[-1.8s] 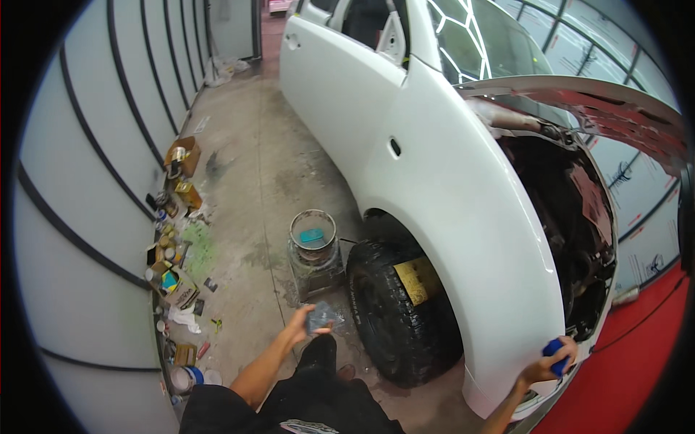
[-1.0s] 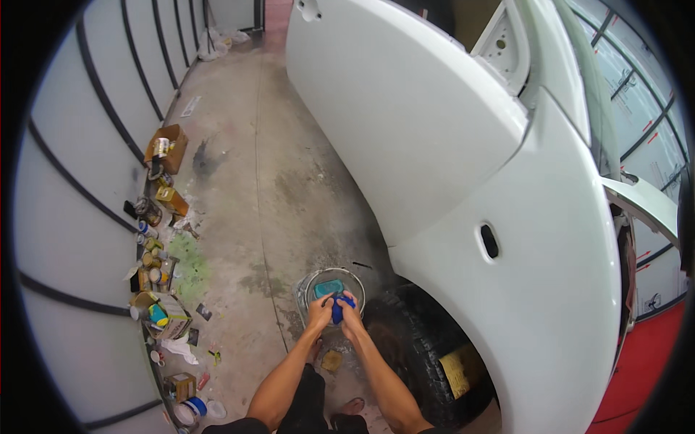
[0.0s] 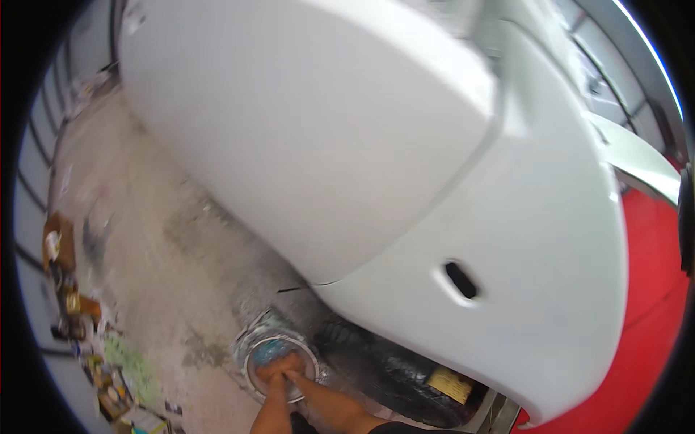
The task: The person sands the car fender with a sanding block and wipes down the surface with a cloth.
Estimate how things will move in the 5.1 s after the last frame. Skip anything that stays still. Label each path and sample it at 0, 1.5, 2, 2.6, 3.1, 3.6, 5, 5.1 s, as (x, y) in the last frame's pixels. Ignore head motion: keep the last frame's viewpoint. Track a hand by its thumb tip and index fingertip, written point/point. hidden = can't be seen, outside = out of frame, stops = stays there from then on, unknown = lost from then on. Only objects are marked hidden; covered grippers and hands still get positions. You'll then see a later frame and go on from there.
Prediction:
dark grey sanding block: hidden (583, 247) hidden hidden (527, 102) hidden (488, 339) (501, 333)
blue cloth: hidden (595, 340) (597, 347) (597, 359) stops
left hand: (271, 356)/(275, 359) (571, 280)/(586, 251) (575, 311)/(594, 279) (570, 281)/(591, 236) (538, 158)/(527, 97) (535, 217)/(520, 154) (491, 353)/(480, 323) (459, 307)/(425, 271)
right hand: (272, 367)/(281, 364) (596, 332)/(598, 330) (598, 341)/(602, 340) (599, 353)/(602, 352) stops

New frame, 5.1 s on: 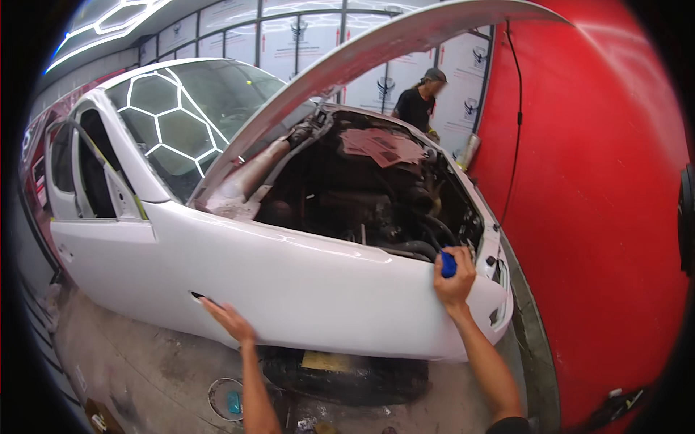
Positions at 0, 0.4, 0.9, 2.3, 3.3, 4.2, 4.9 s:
dark grey sanding block: (272, 309) (287, 279) (314, 229) hidden (446, 293) (316, 259) hidden
blue cloth: (447, 264) (445, 262) (442, 261) (485, 259) (495, 275) (483, 284) (290, 298)
left hand: (236, 307)/(212, 300) (361, 323)/(338, 290) (317, 240)/(300, 214) (435, 308)/(453, 274) (430, 315)/(434, 281) (327, 267)/(294, 245) (328, 303)/(301, 297)
right hand: (441, 258)/(447, 253) (435, 258)/(443, 252) (431, 261)/(439, 243) (484, 253)/(487, 258) (491, 268)/(493, 269) (477, 276)/(485, 275) (270, 293)/(283, 294)

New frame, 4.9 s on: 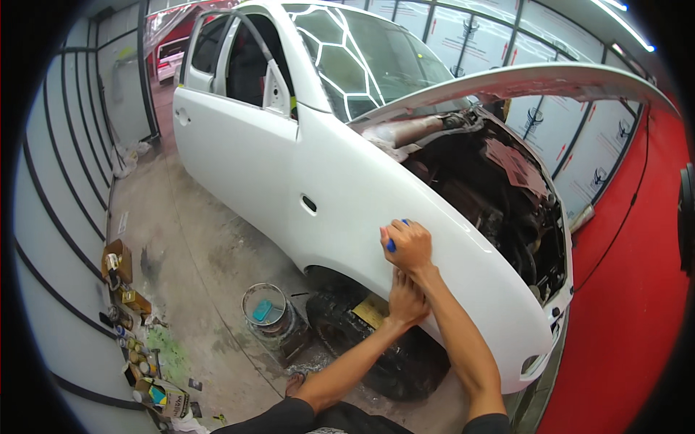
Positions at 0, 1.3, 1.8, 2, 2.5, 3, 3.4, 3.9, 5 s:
dark grey sanding block: hidden (297, 272) (267, 306) (263, 303) (266, 313) stops
blue cloth: (392, 242) (483, 223) (465, 215) (455, 216) (336, 332) (360, 319) (376, 327) (358, 357) (368, 346)
left hand: (417, 265)/(402, 246) (297, 272)/(303, 271) (268, 304)/(262, 301) (271, 300)/(265, 299) (328, 329)/(333, 331) (352, 345)/(351, 323) (356, 346)/(355, 332) (380, 392)/(386, 378) (372, 358)/(362, 354)
right hand: (378, 228)/(388, 235) (472, 219)/(477, 216) (459, 211)/(460, 198) (445, 212)/(448, 202) (353, 303)/(343, 299) (379, 306)/(369, 297) (421, 320)/(405, 317) (380, 336)/(345, 340) (383, 330)/(383, 321)

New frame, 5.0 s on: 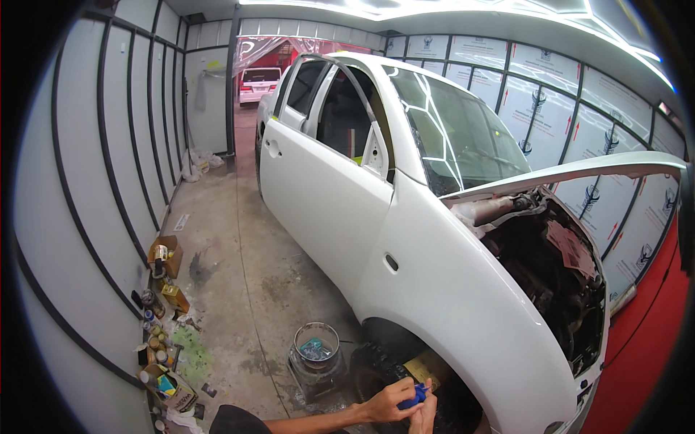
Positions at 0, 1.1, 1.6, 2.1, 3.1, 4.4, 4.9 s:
blue cloth: (413, 397) (371, 399) (385, 368) (346, 323) hidden (417, 387) (427, 393)
left hand: (421, 405)/(413, 400) (416, 432)/(410, 423) (394, 405)/(386, 403) (338, 310)/(344, 316) (362, 310)/(358, 323) (398, 396)/(398, 387) (408, 396)/(413, 393)
right hand: (427, 387)/(429, 379) (379, 408)/(366, 415) (389, 351)/(389, 359) (347, 301)/(345, 321) (317, 352)/(320, 346) (431, 367)/(432, 364) (461, 373)/(457, 369)

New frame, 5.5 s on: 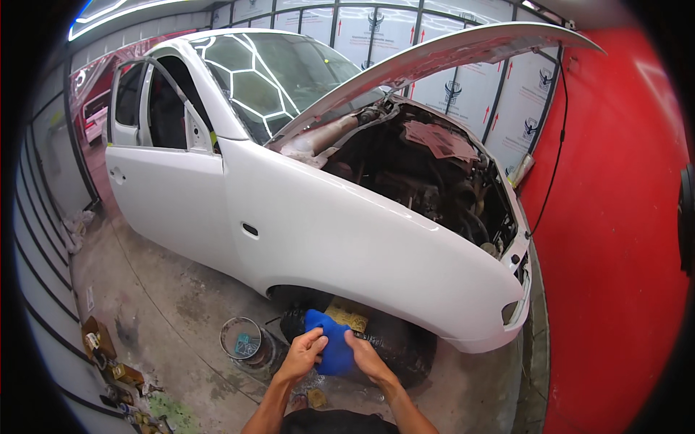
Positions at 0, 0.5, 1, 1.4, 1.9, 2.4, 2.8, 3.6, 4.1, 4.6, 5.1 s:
blue cloth: (331, 342) (322, 336) (317, 344) (297, 289) (314, 322) (319, 332) (315, 325) (324, 343) (321, 216) (336, 219) (377, 237)
left hand: (328, 342)/(329, 333) (302, 326)/(300, 321) (295, 329)/(279, 316) (272, 315)/(249, 284) (275, 302)/(273, 298) (272, 310)/(275, 307) (261, 315)/(275, 310) (300, 334)/(310, 323) (327, 214)/(324, 189) (368, 228)/(357, 188) (412, 252)/(410, 211)
right hand: (349, 332)/(333, 338) (343, 334)/(347, 324) (341, 341)/(346, 322) (333, 334)/(324, 325) (368, 309)/(361, 299) (377, 316)/(370, 301) (365, 313)/(366, 302) (292, 336)/(296, 322) (391, 322)/(388, 323) (409, 331)/(404, 333) (410, 334)/(407, 335)

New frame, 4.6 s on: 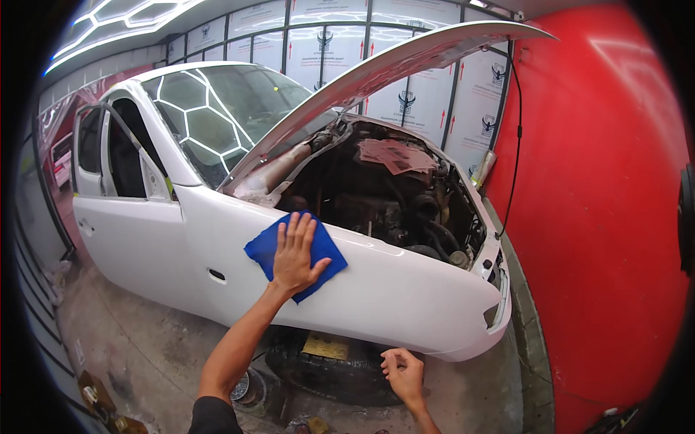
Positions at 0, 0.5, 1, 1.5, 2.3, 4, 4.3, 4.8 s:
blue cloth: (295, 255) (339, 267) (382, 280) hidden hidden (422, 299) (380, 282) (280, 254)
left hand: (328, 260)/(311, 221) (376, 277)/(368, 236) (418, 294)/(414, 254) unknown
right hand: (387, 353)/(383, 356) (389, 356)/(387, 358) (400, 362)/(396, 363) (417, 363)/(414, 365) (440, 364)/(436, 364) (484, 335)/(485, 331) (488, 315)/(483, 314) (476, 313)/(469, 313)

